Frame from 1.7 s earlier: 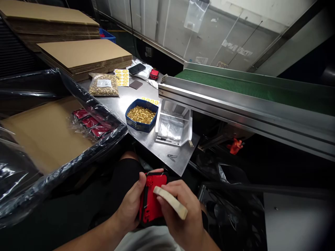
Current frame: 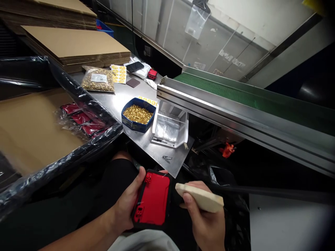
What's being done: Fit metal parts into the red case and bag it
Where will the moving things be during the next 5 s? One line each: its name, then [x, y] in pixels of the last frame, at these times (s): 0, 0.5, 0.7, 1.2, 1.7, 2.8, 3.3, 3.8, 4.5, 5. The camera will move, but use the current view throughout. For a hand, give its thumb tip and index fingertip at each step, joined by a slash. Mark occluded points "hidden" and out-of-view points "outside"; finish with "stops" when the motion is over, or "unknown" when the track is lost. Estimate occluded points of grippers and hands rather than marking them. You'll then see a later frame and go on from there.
red and black plastic case: [153, 199] [148, 196] [147, 199] [148, 197] [141, 201] [151, 199] [146, 204] [131, 193] [138, 185] [141, 187]
beige half-round sponge: [200, 197] [188, 192] [167, 203] [182, 169] [175, 158] stops
metal nail clipper: [167, 159] [167, 159] [167, 159] [167, 159] [167, 159] [167, 159] [167, 159] [169, 164] [171, 173] [165, 198]
left hand: [146, 168]/[165, 173] [141, 166]/[161, 173] [144, 169]/[161, 174] [140, 167]/[159, 175] [127, 170]/[160, 186] [158, 246]/[161, 179] outside/[154, 183] [119, 236]/[142, 175] [149, 195]/[148, 169] [153, 200]/[150, 171]
right hand: [187, 193]/[186, 188] [179, 192]/[180, 186] [161, 206]/[160, 195] [179, 169]/[185, 163] [175, 157]/[180, 156] [166, 201]/[163, 181] [164, 180]/[158, 182] [165, 155]/[163, 153] [168, 178]/[171, 167] [164, 211]/[166, 192]

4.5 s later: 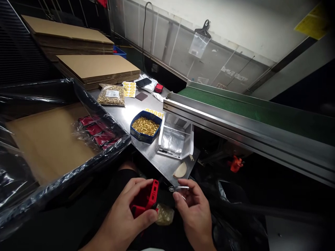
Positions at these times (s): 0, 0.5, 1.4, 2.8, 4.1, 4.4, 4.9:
red and black plastic case: [147, 199] [149, 202] [149, 225] [153, 235] [154, 239] stops
metal nail clipper: [178, 188] [173, 216] [188, 208] [192, 218] [187, 225] stops
left hand: [157, 211]/[155, 183] [161, 217]/[157, 185] [153, 250]/[162, 196] outside/[167, 207] outside/[175, 212] outside/[174, 210] outside/[172, 210]
right hand: [175, 193]/[178, 182] [172, 230]/[174, 209] [191, 213]/[188, 201] [195, 224]/[191, 212] [187, 242]/[184, 220] [190, 229]/[187, 216] [188, 235]/[186, 216]

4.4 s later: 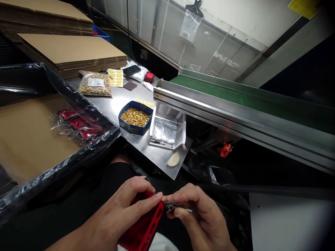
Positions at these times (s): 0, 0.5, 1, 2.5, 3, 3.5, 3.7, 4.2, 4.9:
red and black plastic case: [143, 226] [143, 226] [146, 225] hidden hidden [138, 228] [138, 226] [126, 215] [124, 228]
metal nail clipper: [177, 207] [176, 208] [180, 204] [183, 177] [181, 180] [176, 187] [182, 180] [148, 202] [127, 205]
left hand: [151, 247]/[163, 197] [149, 246]/[161, 197] outside/[162, 196] unknown
right hand: [179, 212]/[175, 201] [177, 218]/[175, 201] [184, 209]/[180, 199] [181, 182]/[183, 177] [182, 180]/[182, 177] [176, 190]/[176, 189] [181, 185]/[182, 182] [147, 212]/[147, 204] [129, 213]/[128, 210]

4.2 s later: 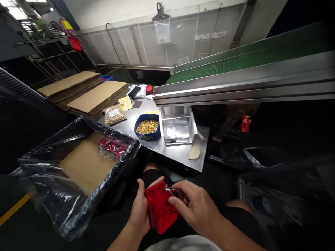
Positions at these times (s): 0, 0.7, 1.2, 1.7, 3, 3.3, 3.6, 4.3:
red and black plastic case: [161, 206] [161, 216] [165, 218] [165, 222] [177, 202] [179, 204] [176, 198] [182, 201]
metal nail clipper: [172, 190] [156, 194] [160, 193] [159, 195] [185, 176] [183, 174] [193, 169] [203, 173]
left hand: [147, 179]/[162, 176] [145, 179]/[166, 180] [149, 178]/[168, 178] [155, 180]/[167, 189] [170, 199]/[166, 184] [187, 220]/[176, 186] [175, 208]/[166, 189] [180, 212]/[177, 206]
right hand: [173, 198]/[173, 192] [158, 200]/[158, 199] [165, 198]/[161, 190] [167, 197]/[159, 192] [190, 177]/[183, 186] [187, 172]/[181, 183] [197, 170]/[189, 176] [208, 173]/[197, 177]

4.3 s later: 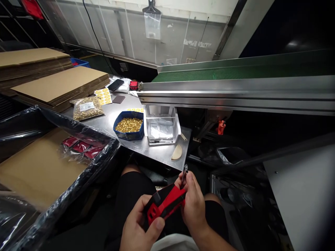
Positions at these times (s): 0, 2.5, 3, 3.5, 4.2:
red and black plastic case: [164, 204] [153, 205] [150, 222] [153, 219] [150, 232]
metal nail clipper: [185, 174] [194, 198] [182, 171] [182, 177] [190, 168]
left hand: [162, 217]/[159, 210] [161, 228]/[152, 186] [156, 230]/[153, 196] [156, 214]/[153, 199] [155, 206]/[150, 217]
right hand: [190, 174]/[179, 178] [194, 201]/[186, 192] [183, 172]/[186, 169] [183, 179]/[184, 177] [191, 170]/[192, 167]

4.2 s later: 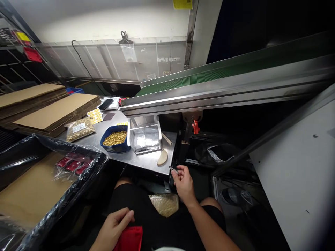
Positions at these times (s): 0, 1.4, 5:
red and black plastic case: [129, 239] [94, 233] hidden
metal nail clipper: [174, 170] [144, 164] [144, 164]
left hand: [135, 212]/[132, 225] [79, 206]/[100, 199] unknown
right hand: [173, 172]/[176, 170] [90, 245]/[97, 215] unknown

